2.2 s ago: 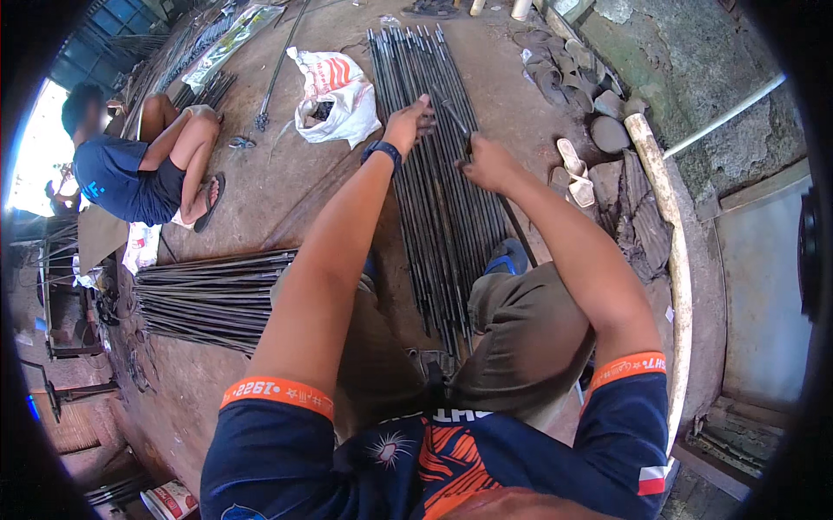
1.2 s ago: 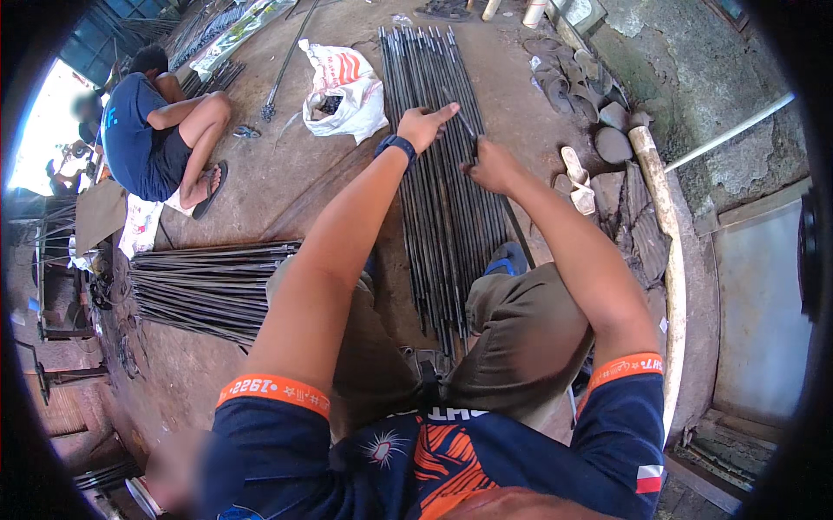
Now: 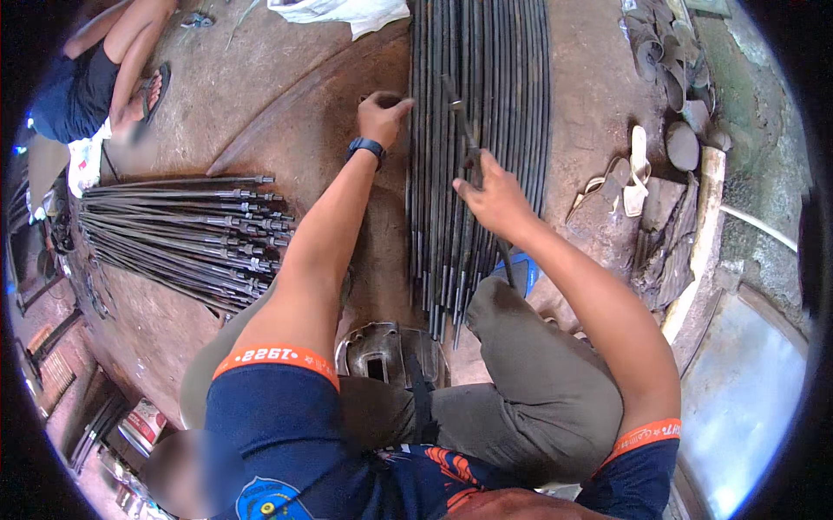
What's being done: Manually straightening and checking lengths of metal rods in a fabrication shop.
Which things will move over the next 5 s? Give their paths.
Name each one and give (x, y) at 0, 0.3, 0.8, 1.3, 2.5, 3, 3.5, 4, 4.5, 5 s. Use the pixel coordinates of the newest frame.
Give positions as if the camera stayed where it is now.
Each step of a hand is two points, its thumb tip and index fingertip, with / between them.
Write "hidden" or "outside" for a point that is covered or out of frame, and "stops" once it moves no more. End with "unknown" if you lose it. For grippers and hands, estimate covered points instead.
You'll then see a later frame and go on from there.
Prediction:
long threaded metal rod: (502, 250) (512, 254) (573, 264) (619, 250) (607, 268) (604, 279) (603, 287) (607, 282) (605, 276) (609, 288)
small metal nut: (388, 100) (459, 69) (542, 43) (652, 30) (630, 32) (645, 24) (653, 37) (642, 45) (624, 39) (633, 45)
left hand: (407, 100)/(398, 97) (447, 58)/(452, 66) (548, 30)/(534, 28) (658, 23)/(646, 17) (638, 10)/(625, 15) (654, 19)/(639, 17) (666, 25)/(654, 29) (659, 21)/(649, 24) (626, 21)/(601, 31) (650, 25)/(615, 34)
right hand: (462, 180)/(475, 158) (478, 160)/(487, 127) (564, 145)/(570, 118) (638, 170)/(628, 145) (619, 196)/(618, 168) (626, 190)/(628, 170) (625, 197)/(627, 166) (621, 188)/(623, 164) (628, 196)/(629, 174) (634, 203)/(636, 174)

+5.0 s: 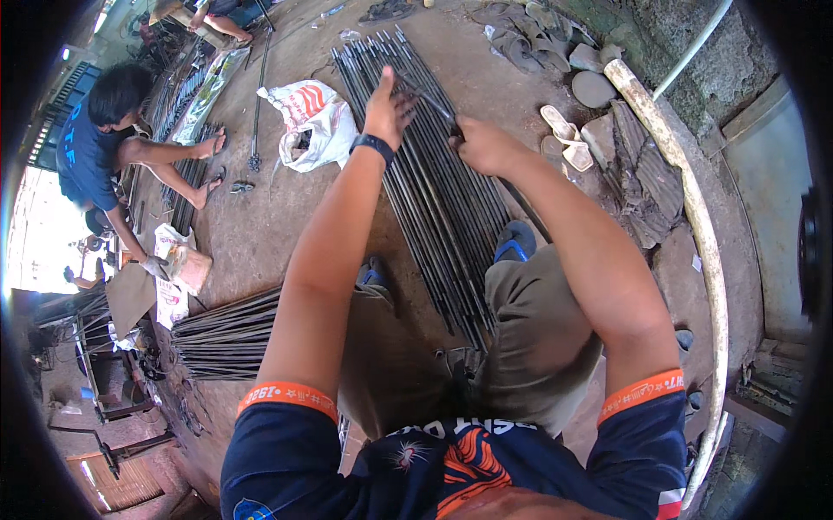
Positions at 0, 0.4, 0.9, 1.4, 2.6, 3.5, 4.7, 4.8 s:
small metal nut: (405, 81) (407, 86) (409, 90) (411, 85) (414, 89) (421, 100) (421, 104) (418, 106)
left hand: (390, 70)/(403, 82) (399, 64)/(420, 78) (388, 75)/(403, 89) (396, 71)/(405, 79) (404, 78)/(415, 83) (410, 88)/(425, 97) stops

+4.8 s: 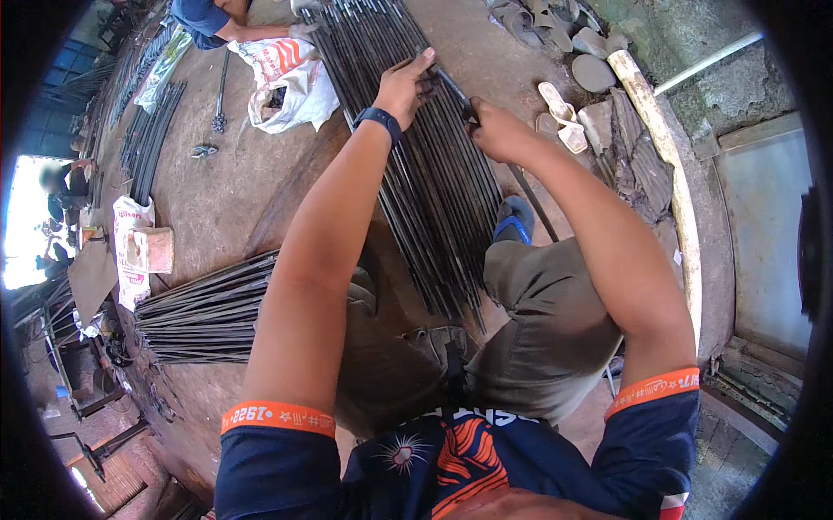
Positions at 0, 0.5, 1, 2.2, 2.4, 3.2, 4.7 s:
left hand: (432, 52)/(434, 58) (429, 50)/(433, 58) (417, 49)/(433, 57) (409, 54)/(434, 64) (409, 58)/(430, 72) (403, 65)/(417, 80) (423, 65)/(426, 71)

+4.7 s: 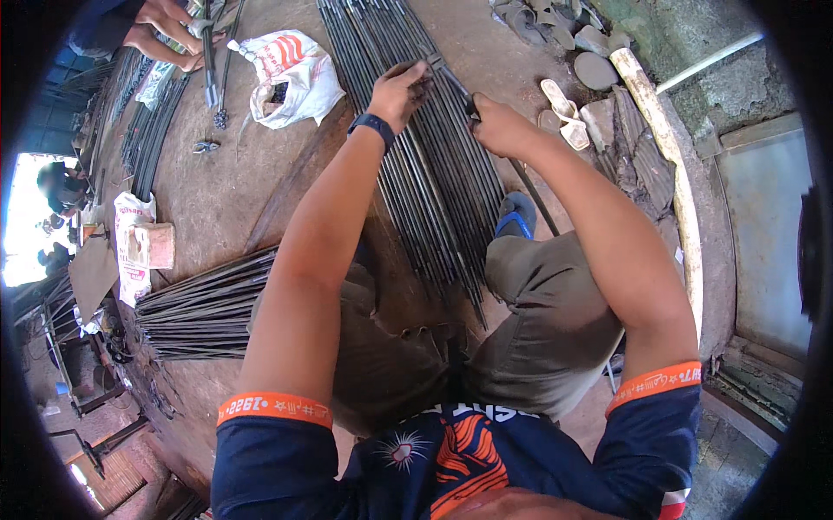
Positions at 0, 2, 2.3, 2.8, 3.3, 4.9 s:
long threaded metal rod: (535, 196) hidden (503, 240) (583, 256) (537, 176) (353, 256)
left hand: (422, 61)/(425, 67) (424, 102)/(441, 108) (389, 67)/(395, 78) (317, 55)/(320, 61) (162, 149)/(172, 145) (147, 299)/(151, 293)
right hand: (478, 123)/(475, 110) (563, 90)/(565, 83) (586, 323)/(602, 330) (650, 333)/(648, 319) (706, 249)/(701, 239) (718, 183)/(710, 175)

